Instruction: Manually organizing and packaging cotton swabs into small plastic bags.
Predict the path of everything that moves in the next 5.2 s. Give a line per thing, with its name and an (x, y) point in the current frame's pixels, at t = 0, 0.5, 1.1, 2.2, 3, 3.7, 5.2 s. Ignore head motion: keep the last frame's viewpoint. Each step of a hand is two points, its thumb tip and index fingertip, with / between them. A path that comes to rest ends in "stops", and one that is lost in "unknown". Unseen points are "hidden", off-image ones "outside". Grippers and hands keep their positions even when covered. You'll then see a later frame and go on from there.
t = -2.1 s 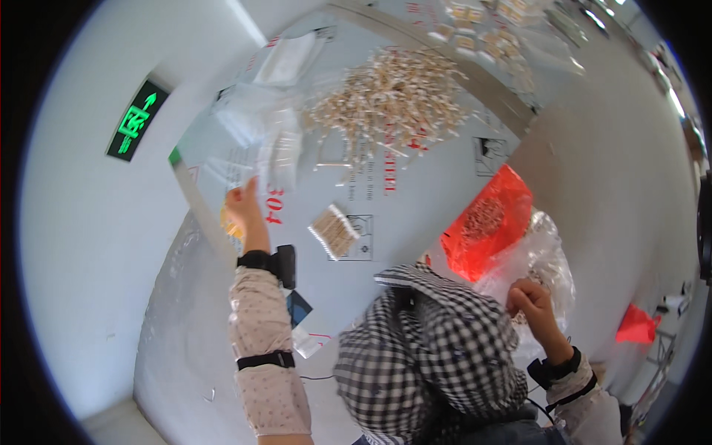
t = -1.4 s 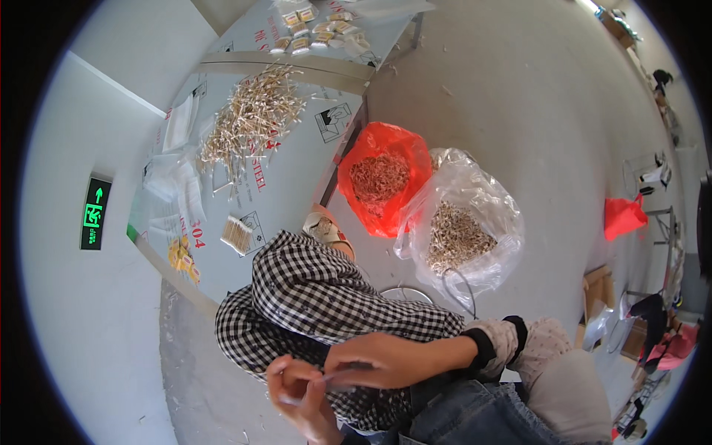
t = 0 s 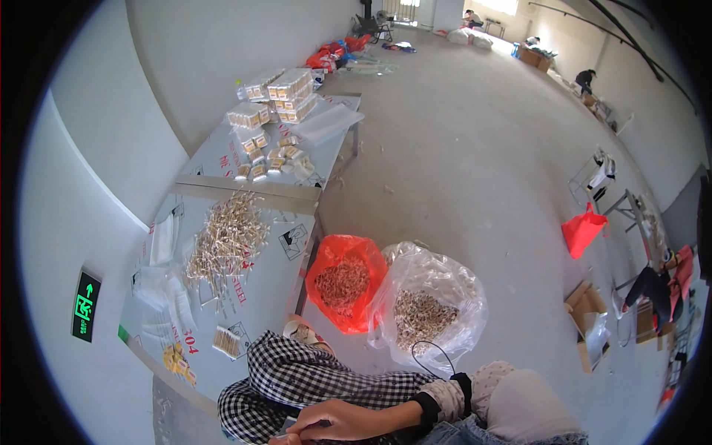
small clear plastic bag: (291, 426) (296, 419) (284, 413) hidden (237, 429) (236, 421) (212, 397)
left hand: (289, 432)/(297, 433) (299, 430)/(304, 437) (303, 427)/(305, 437) outside (247, 433)/(230, 428) (245, 426)/(225, 411) unknown
right hand: (304, 438)/(288, 430) (301, 428)/(303, 431) (306, 425)/(305, 416) outside (310, 432)/(293, 426) (330, 359)/(318, 349) (261, 330)/(251, 333)

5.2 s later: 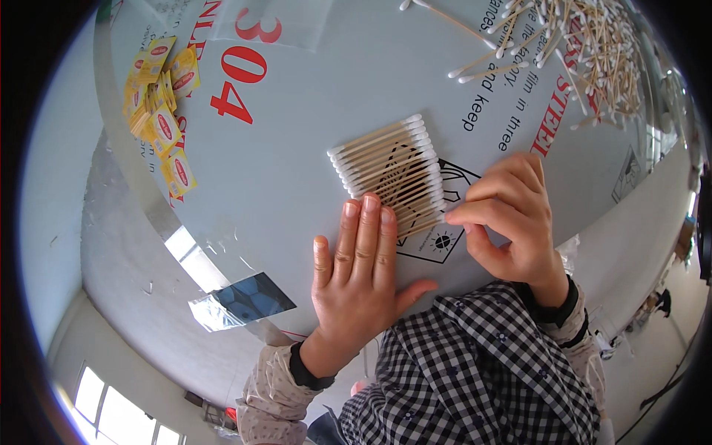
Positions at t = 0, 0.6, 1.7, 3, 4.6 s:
row of aligned cotton swabs: (389, 178) (388, 179) (391, 179) (390, 181) (413, 212)
right hand: (473, 217)/(460, 215) (472, 206)/(452, 199) (469, 181)/(449, 173) (466, 172)/(447, 163) (462, 178)/(465, 164)

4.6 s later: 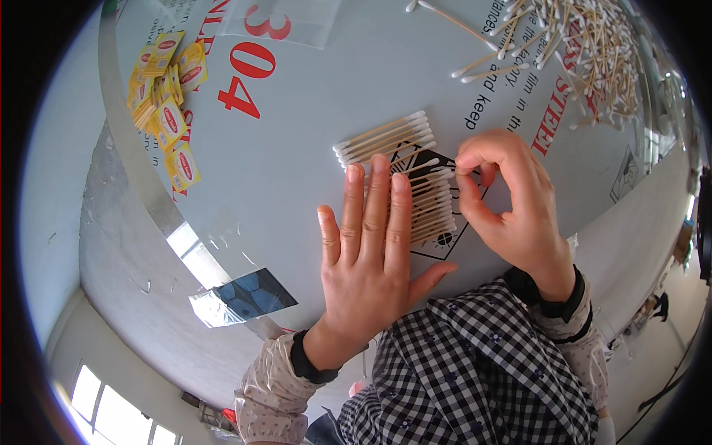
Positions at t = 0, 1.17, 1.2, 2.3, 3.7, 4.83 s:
row of aligned cotton swabs: (417, 206) (390, 213) (390, 213) (422, 209) (425, 212) (425, 215)
left hand: (452, 259)/(394, 176) (426, 273)/(360, 193) (427, 271)/(361, 191) unknown
right hand: (464, 174)/(468, 160) (653, 268)/(664, 259) (648, 271)/(659, 263) (482, 237)/(461, 225) (483, 209)/(457, 198) (491, 183)/(476, 174)

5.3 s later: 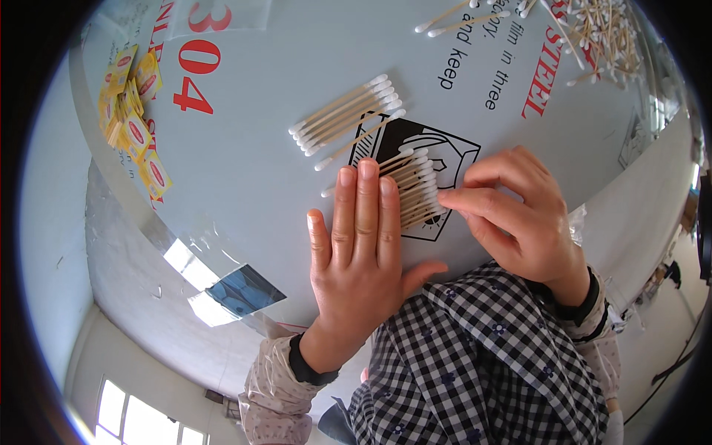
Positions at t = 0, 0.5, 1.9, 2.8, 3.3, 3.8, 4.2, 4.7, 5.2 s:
row of aligned cotton swabs: (408, 191) (409, 190) outside (379, 223) (266, 268) (257, 284) (243, 305) (252, 287) (268, 268)
left hand: (445, 257)/(378, 177) (444, 260)/(373, 176) outside (292, 339)/(281, 323) (196, 314)/(185, 262) (209, 328)/(193, 269) (211, 336)/(194, 268) (209, 340)/(194, 266) (217, 307)/(181, 288)
right hand: (470, 206)/(450, 195) (477, 201)/(452, 191) outside (354, 179)/(383, 187) (237, 244)/(244, 243) (244, 236)/(207, 214) unknown

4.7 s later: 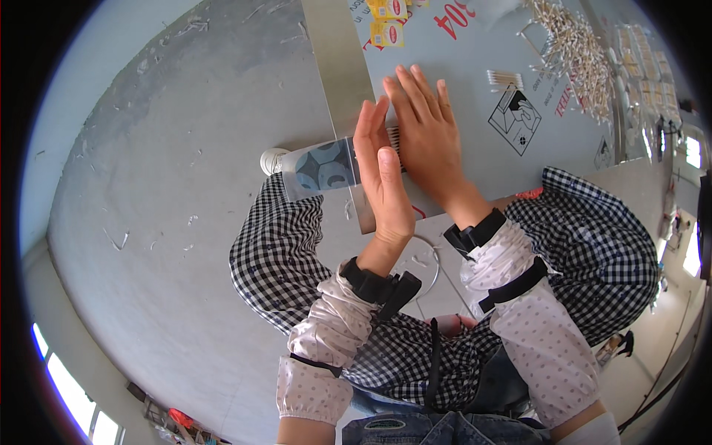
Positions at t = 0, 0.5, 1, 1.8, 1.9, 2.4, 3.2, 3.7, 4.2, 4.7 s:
row of aligned cotton swabs: (395, 147) (396, 150) (399, 147) (400, 150) (396, 150) (385, 153) (385, 152) (388, 153) (410, 144) (409, 143)
left hand: (378, 146)/(366, 101) (325, 168)/(303, 127) (359, 188)/(348, 133) (366, 182)/(361, 143) (378, 182)/(380, 164) (371, 175)/(375, 163) (372, 174)/(375, 162) (366, 166)/(363, 158) (433, 194)/(388, 127) unknown
right hand: (405, 113)/(393, 79) (407, 115)/(388, 80) (407, 112)/(385, 78) (413, 116)/(395, 79) (410, 116)/(394, 79) (396, 116)/(387, 81) (397, 115)/(386, 81) (401, 115)/(395, 82) (448, 142)/(453, 120) (430, 139)/(429, 123)

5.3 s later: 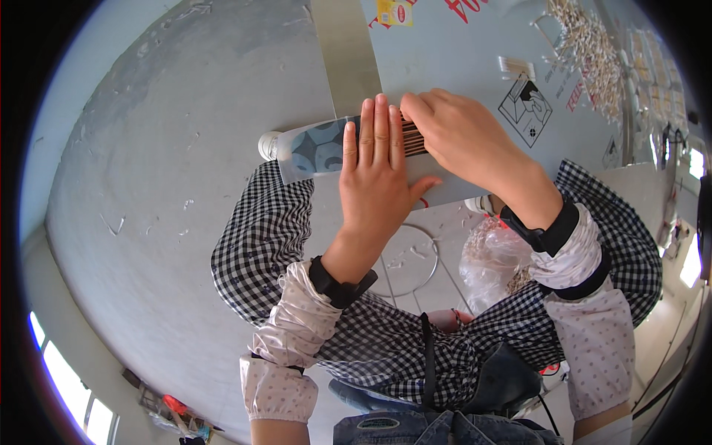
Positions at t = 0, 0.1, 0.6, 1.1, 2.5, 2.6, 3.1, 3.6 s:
single cotton swab: hidden hidden (436, 155) (432, 179) hidden hidden hidden hidden
single cotton swab: hidden hidden hidden hidden hidden hidden (505, 85) (385, 111)
left hand: (439, 178)/(390, 108) (439, 178)/(390, 108) (415, 161)/(406, 132) (424, 175)/(417, 149) (406, 159)/(399, 158) (402, 160)/(396, 159) (388, 176)/(384, 173) (384, 160)/(379, 156)
right hand: (421, 129)/(421, 116) (429, 131)/(429, 120) (453, 165)/(458, 156) (442, 193)/(440, 188) (578, 179)/(582, 171) (570, 156)/(572, 144) (515, 86)/(512, 78) (410, 97)/(402, 99)

